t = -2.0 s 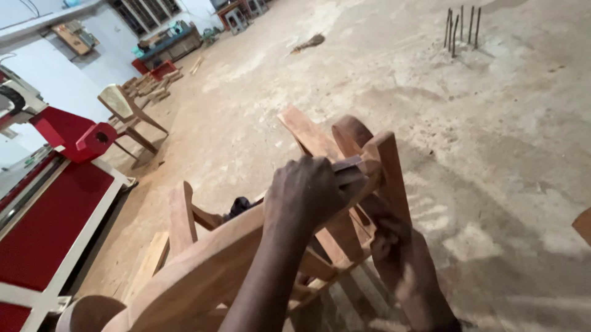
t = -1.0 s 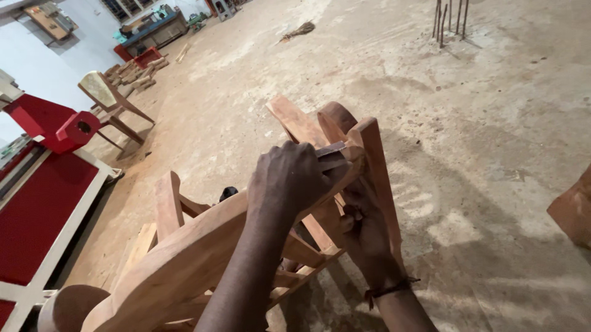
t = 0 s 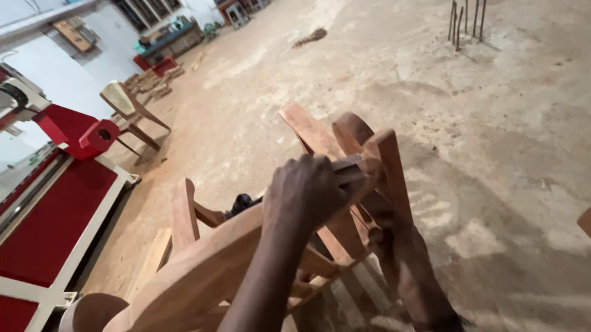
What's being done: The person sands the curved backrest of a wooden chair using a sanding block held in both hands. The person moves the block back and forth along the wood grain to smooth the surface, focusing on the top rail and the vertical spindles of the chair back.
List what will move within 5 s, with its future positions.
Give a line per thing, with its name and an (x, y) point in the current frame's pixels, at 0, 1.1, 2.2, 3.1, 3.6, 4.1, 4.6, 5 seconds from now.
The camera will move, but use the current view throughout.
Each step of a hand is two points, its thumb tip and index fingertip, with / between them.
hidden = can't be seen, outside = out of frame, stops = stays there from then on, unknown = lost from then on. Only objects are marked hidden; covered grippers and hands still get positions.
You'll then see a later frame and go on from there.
sandpaper-wrapped sanding block: (345, 163) (346, 163) (344, 164) (349, 157) (345, 158) (349, 151) (394, 259) (351, 296)
folded sandpaper piece: (377, 207) (376, 202) (373, 204) (356, 217) (355, 213) (373, 214) (477, 258) (401, 298)
left hand: (350, 178)/(323, 191) (363, 180)/(328, 194) (345, 181)/(323, 190) (352, 173)/(329, 176) (354, 175)/(323, 178) (359, 168)/(327, 167) (412, 257)/(407, 261) (387, 308)/(396, 302)
right hand: (383, 220)/(378, 201) (370, 205)/(364, 191) (368, 214)/(364, 194) (354, 228)/(344, 200) (357, 221)/(346, 204) (384, 232)/(371, 206) (498, 255)/(475, 246) (401, 289)/(386, 246)

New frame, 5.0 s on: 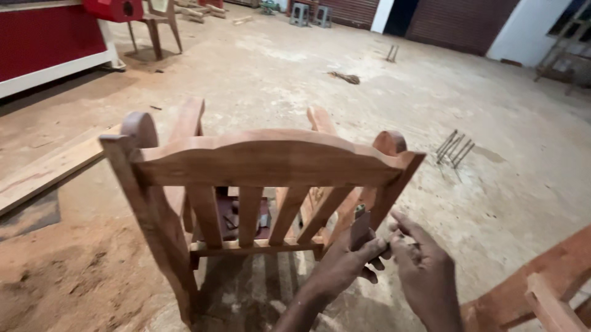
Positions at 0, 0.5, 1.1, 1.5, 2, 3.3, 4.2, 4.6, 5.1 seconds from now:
sandpaper-wrapped sanding block: (360, 229) (367, 243) (470, 259) (469, 247) (415, 166) (438, 203) (429, 186) (421, 185) (419, 191)
folded sandpaper piece: (388, 245) (366, 262) (371, 187) (367, 141) (376, 148) (390, 164) (396, 170) (395, 169) (400, 172)
left hand: (386, 239)/(382, 248) (351, 248)/(349, 237) (351, 190)/(362, 170) (350, 151)/(347, 151) (361, 158)/(356, 146) (368, 165)/(374, 150) (392, 184)/(384, 184) (391, 181)/(378, 182) (400, 182)/(381, 182)
right hand: (394, 238)/(396, 214) (373, 246)/(377, 234) (502, 256)/(500, 250) (473, 225)/(476, 213) (388, 162)/(404, 171) (441, 190)/(452, 182) (420, 178)/(435, 173) (415, 180)/(429, 175) (413, 185)/(421, 184)

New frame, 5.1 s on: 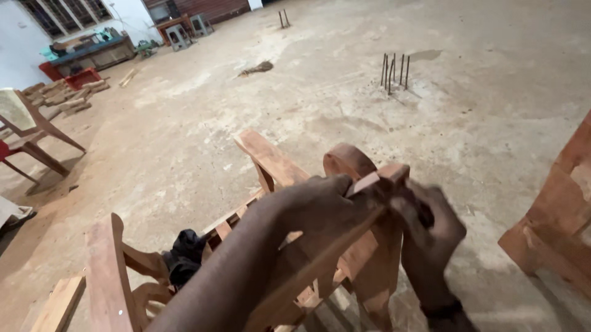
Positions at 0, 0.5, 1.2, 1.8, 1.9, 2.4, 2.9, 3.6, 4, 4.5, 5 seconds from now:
sandpaper-wrapped sanding block: (406, 198) (405, 197) (399, 194) (427, 164) (421, 181) (405, 177) (387, 170) (376, 161) (378, 169) (374, 170) (369, 171)
folded sandpaper piece: (365, 183) (355, 175) (341, 175) (337, 181) (338, 182) (334, 160) (344, 161) (345, 156) (344, 149) (359, 159) (341, 160)
left hand: (375, 203)/(351, 204) (354, 202)/(351, 201) (333, 201)/(326, 205) (326, 199)/(321, 208) (324, 198)/(319, 206) (320, 177)/(314, 186) (330, 167)/(323, 170) (328, 175)/(320, 165) (344, 159)/(324, 159) (348, 159)/(339, 148) (335, 172)/(349, 156)
right hand: (393, 196)/(401, 185) (392, 188)/(401, 175) (394, 180)/(405, 159) (422, 150)/(430, 124) (416, 162)/(418, 135) (414, 200)/(395, 152) (411, 197)/(380, 150) (387, 193)/(395, 173) (389, 189)/(394, 170) (386, 191)/(386, 168) (380, 181)/(379, 173)

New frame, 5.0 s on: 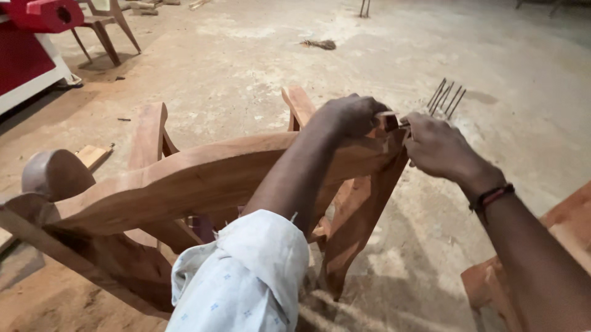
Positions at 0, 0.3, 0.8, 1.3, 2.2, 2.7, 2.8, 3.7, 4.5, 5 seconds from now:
sandpaper-wrapped sanding block: (404, 127) (421, 122) (404, 129) (402, 135) (406, 131) (403, 129) (403, 120) (412, 121) (406, 130) (413, 124)
left hand: (376, 122)/(392, 116) (376, 125)/(387, 116) (381, 127)/(391, 118) (377, 125)/(392, 112) (373, 125)/(392, 110) (380, 114)/(390, 104) (377, 121)/(389, 110) (380, 129)/(395, 108) (381, 120)/(395, 103) (380, 127)/(397, 112)
right hand: (409, 136)/(411, 134) (425, 135)/(411, 107) (418, 151)/(407, 114) (400, 157)/(413, 119) (418, 159)/(413, 116) (413, 155)/(410, 106) (414, 155)/(408, 107) (419, 157)/(424, 108) (419, 154)/(418, 110) (422, 146)/(422, 104)

